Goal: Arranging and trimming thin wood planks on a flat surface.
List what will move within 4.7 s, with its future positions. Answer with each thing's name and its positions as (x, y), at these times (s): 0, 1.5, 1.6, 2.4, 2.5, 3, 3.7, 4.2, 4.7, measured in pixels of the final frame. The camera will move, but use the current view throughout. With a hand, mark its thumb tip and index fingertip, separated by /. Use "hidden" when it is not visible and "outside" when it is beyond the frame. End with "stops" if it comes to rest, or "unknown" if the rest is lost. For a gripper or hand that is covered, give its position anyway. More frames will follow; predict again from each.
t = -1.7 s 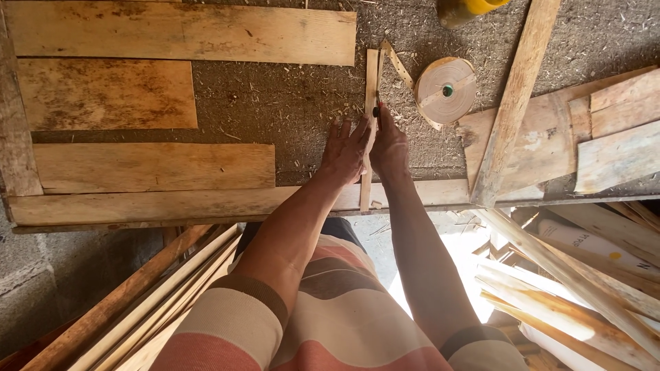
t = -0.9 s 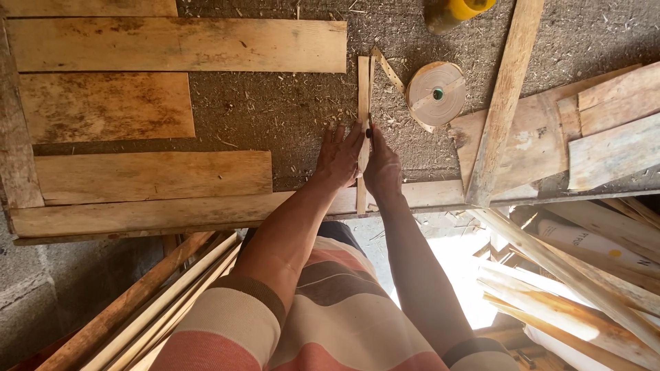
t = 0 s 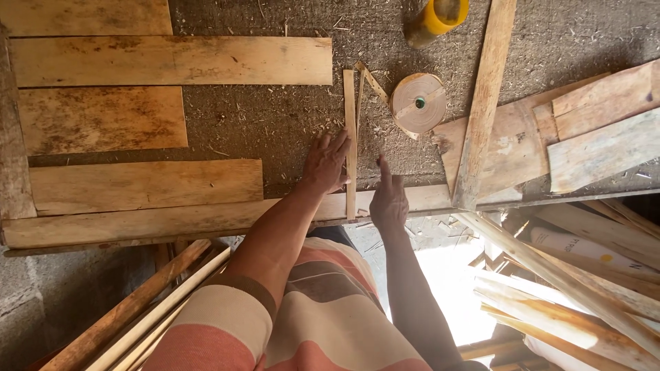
red utility knife: (382, 165) (394, 159) stops
long thin wood strip: (351, 144) (348, 140) (336, 135) (234, 147) (214, 158) (137, 169) (102, 156) stops
left hand: (348, 184)/(348, 133) (342, 174)/(343, 169) (338, 168)/(338, 164) (279, 161)/(279, 161) (240, 158)/(241, 158) (85, 171)/(69, 163) (82, 182)/(54, 164) (88, 182)/(59, 161) (90, 181)/(58, 160)
right hand: (383, 184)/(384, 161) (442, 162)/(443, 155) (459, 199)/(473, 191) (297, 184)/(295, 168) (281, 182)/(277, 169) (203, 174)/(197, 164) (167, 162)/(164, 154) (170, 158)/(169, 151) (170, 159)/(169, 150)

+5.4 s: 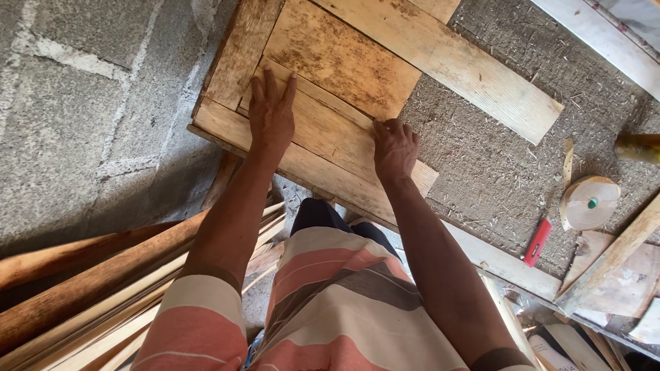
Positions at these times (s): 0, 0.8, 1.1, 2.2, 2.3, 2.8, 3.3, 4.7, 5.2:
red utility knife: (538, 239) (538, 239) (538, 239) (545, 226) (551, 228) (438, 162) (338, 127) stops
long thin wood strip: (320, 95) (317, 93) (321, 95) (336, 104) (337, 104) (340, 104) (338, 105) (334, 105) (333, 103)
left hand: (280, 107)/(292, 71) (280, 107)/(290, 74) (329, 125)/(329, 96) (333, 128)/(334, 95) (333, 128)/(333, 95) (324, 122)/(334, 98) stops
right hand: (375, 135)/(375, 124) (380, 138)/(373, 123) (385, 142)/(375, 121) (534, 232)/(547, 228) (540, 231)/(548, 230) (429, 170)/(429, 164) (331, 145)/(346, 120) (325, 152)/(333, 131) (331, 154)/(341, 126)

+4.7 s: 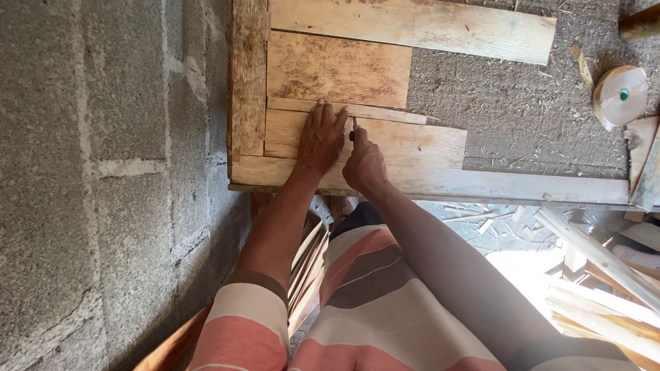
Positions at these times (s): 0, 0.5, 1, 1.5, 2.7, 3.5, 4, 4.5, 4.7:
red utility knife: (355, 135) (359, 131) (358, 126) (355, 124) (360, 135) (355, 127) (354, 127) (352, 122) (353, 131)
right hand: (357, 155)/(356, 134) (363, 154)/(362, 126) (365, 148)/(363, 118) (359, 137)/(357, 118) (362, 156)/(364, 127) (361, 148)/(362, 120) (358, 149)/(361, 120) (357, 139)/(353, 125) (359, 146)/(352, 133)

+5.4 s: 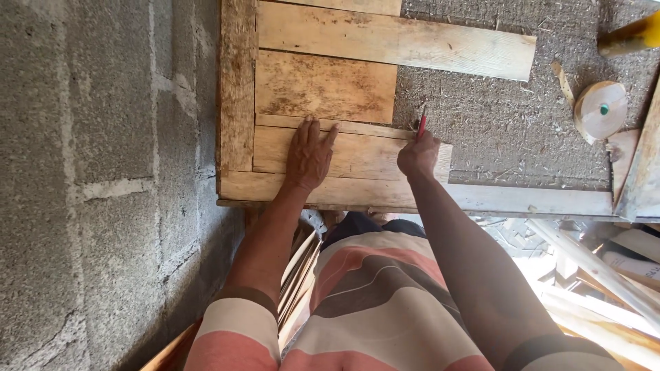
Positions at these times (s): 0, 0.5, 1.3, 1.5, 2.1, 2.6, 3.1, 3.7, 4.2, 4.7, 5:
red utility knife: (421, 128) (424, 123) (432, 120) (399, 116) (533, 173) (348, 150) (340, 146) (340, 148) (341, 164) (430, 169) (460, 188)
short thin wood strip: (376, 131) (378, 129) (380, 131) (378, 131) (494, 145) (485, 146) stops
left hand: (331, 147)/(337, 122) (331, 148)/(338, 122) (330, 148)/(337, 123) (330, 148)/(337, 123) (330, 148)/(337, 122) (328, 148)/(335, 122) (330, 146)/(332, 123) (326, 147)/(331, 122) (324, 147)/(328, 125) (328, 148)/(320, 126) (327, 150)/(315, 125)
right hand: (412, 140)/(416, 137) (412, 132)/(416, 140) (413, 128)/(413, 134) (401, 128)/(403, 131) (520, 170)/(511, 172) (345, 162)/(351, 164) (335, 157)/(343, 160) (337, 160)/(344, 160) (338, 168)/(341, 185) (422, 175)/(420, 181) (450, 192)/(447, 195)

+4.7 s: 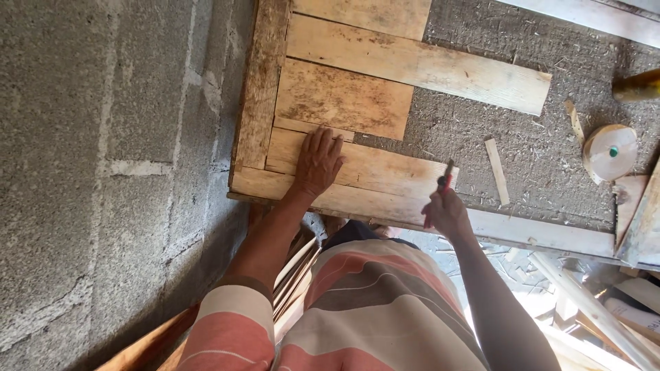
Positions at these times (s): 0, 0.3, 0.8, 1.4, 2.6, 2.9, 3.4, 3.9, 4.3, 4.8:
red utility knife: (442, 188) (471, 209) (443, 194) (362, 143) (400, 146) (495, 179) (505, 183) (640, 218) outside (624, 206)
short thin wood strip: (497, 172) (497, 172) (497, 172) (497, 172) (497, 172) (498, 166) (487, 170) (620, 196) (626, 202) (626, 202)
left hand: (344, 156)/(339, 134) (343, 157)/(334, 132) (338, 151)/(321, 122) (308, 140)/(275, 121) (308, 138)/(276, 120) (315, 141)/(284, 120) (373, 185)/(355, 159) (464, 193)/(451, 172) (556, 155)/(556, 148) (538, 119)/(533, 118)
right hand: (433, 193)/(431, 199) (460, 212)/(457, 216) (437, 204)/(437, 203) (359, 150)/(358, 148) (401, 154)/(400, 156) (477, 179)/(489, 174) (501, 188)/(507, 190) (613, 208)/(617, 213) (659, 220)/outside (622, 211)/(627, 204)

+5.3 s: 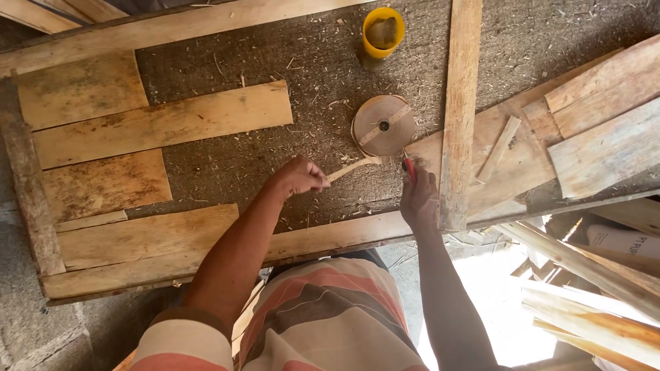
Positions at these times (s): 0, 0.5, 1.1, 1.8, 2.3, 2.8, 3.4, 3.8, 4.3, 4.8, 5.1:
red utility knife: (409, 170) (379, 179) (368, 190) (366, 176) (380, 178) (409, 190) (412, 186) (411, 192) stops
left hand: (326, 183)/(323, 184) (306, 198)/(303, 190) (321, 207)/(315, 202) (337, 204)/(332, 204) (332, 197)/(337, 190) (346, 193)/(348, 179) (317, 213)/(300, 182) (314, 215)/(300, 182) (318, 214)/(303, 180) (314, 215)/(301, 181) (312, 218)/(298, 185)
right hand: (408, 178)/(413, 165) (377, 190)/(377, 185) (348, 201)/(350, 197) (339, 191)/(347, 191) (362, 191)/(364, 192) (404, 203)/(412, 192) (403, 201)/(417, 191) (416, 190)/(435, 183) (562, 194)/(596, 197) (557, 200)/(589, 194) (597, 191)/(607, 195)

